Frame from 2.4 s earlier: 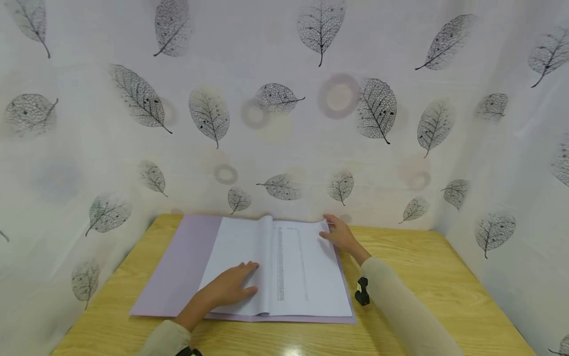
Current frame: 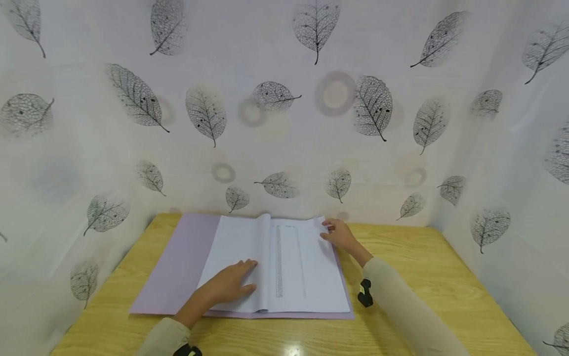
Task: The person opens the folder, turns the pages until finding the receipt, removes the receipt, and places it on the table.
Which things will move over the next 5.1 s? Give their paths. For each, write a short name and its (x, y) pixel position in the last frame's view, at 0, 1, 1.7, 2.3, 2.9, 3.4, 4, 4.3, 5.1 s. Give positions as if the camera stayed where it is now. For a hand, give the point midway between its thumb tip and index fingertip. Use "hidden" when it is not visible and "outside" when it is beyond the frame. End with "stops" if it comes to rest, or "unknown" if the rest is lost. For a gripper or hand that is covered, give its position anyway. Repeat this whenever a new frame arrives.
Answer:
white printed page: (303, 265) (303, 261) (297, 259) (288, 257) (278, 254) (268, 255) (255, 254) (250, 254) (243, 258)
left hand: (256, 276) (255, 277) (255, 276) (254, 275) (253, 270) (250, 245) (265, 263) (262, 263) (250, 270)
right hand: (322, 231) (322, 237) (311, 247) (297, 247) (288, 252) (285, 257) (282, 259) (282, 257) (302, 247)

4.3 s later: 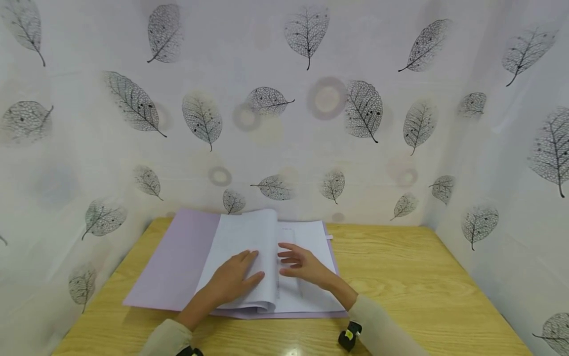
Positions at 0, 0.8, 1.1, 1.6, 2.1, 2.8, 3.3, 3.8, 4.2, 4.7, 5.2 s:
white printed page: (247, 255) (238, 259) stops
white printed page: (304, 270) (304, 270) (304, 270) (304, 270) (304, 270) (298, 259) (298, 257) (298, 255) (296, 253) (291, 250) (283, 249)
left hand: (259, 263) (247, 271) (247, 274) (245, 279) (242, 280) (240, 283) unknown
right hand: (278, 258) (298, 248) (308, 242) (321, 236) (322, 238) (320, 237) (322, 234) (323, 231) (323, 234) (319, 242) (301, 245)

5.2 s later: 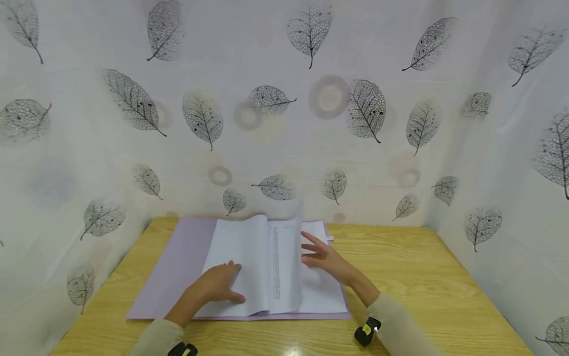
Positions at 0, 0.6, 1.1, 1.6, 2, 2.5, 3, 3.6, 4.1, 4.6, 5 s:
white printed page: (290, 259) (282, 256) (275, 257) (271, 260) (264, 262) (256, 261) (247, 261) (243, 261) (240, 262) stops
left hand: (241, 284) (240, 284) (240, 282) (241, 263) (260, 265) (263, 267) (255, 270) (247, 272) (239, 275) (231, 276) (230, 276)
right hand: (302, 246) (288, 252) (285, 257) (282, 259) (279, 259) (277, 258) (277, 257) (281, 254) (294, 244) (310, 238) (318, 237)

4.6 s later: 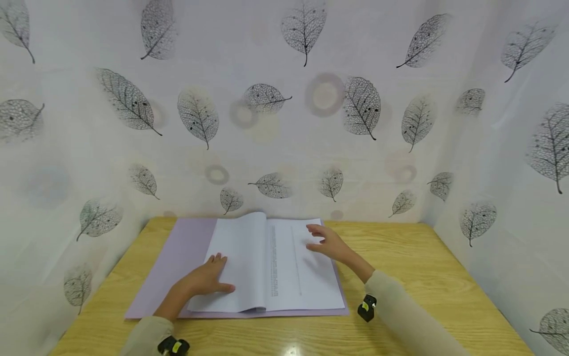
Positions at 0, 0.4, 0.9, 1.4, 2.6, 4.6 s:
right hand: (307, 236) (315, 235) (321, 234) (319, 236) (320, 233) (314, 230)

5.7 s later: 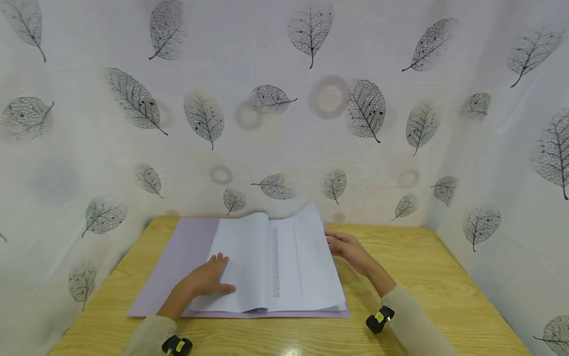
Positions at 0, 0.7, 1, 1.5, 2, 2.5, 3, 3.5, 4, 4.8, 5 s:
white printed page: (303, 260) (296, 258) (292, 257) (284, 257) (283, 259) (293, 256) (265, 253) (262, 258) (254, 258) (243, 257) (241, 259)
right hand: (326, 238) (313, 249) (304, 248) (293, 247) (292, 246) (292, 250) (280, 252) (275, 257) (272, 259) (265, 255) (266, 254)

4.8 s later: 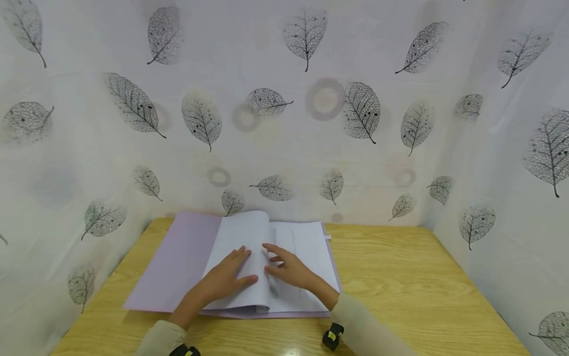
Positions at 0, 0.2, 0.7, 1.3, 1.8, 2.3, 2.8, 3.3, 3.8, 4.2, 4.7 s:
left hand: (253, 264) (250, 268) (246, 273) (243, 276) stops
right hand: (263, 256) (264, 255) (271, 255) (290, 245) (308, 238) (320, 235) (321, 238) (320, 237) (320, 235) stops

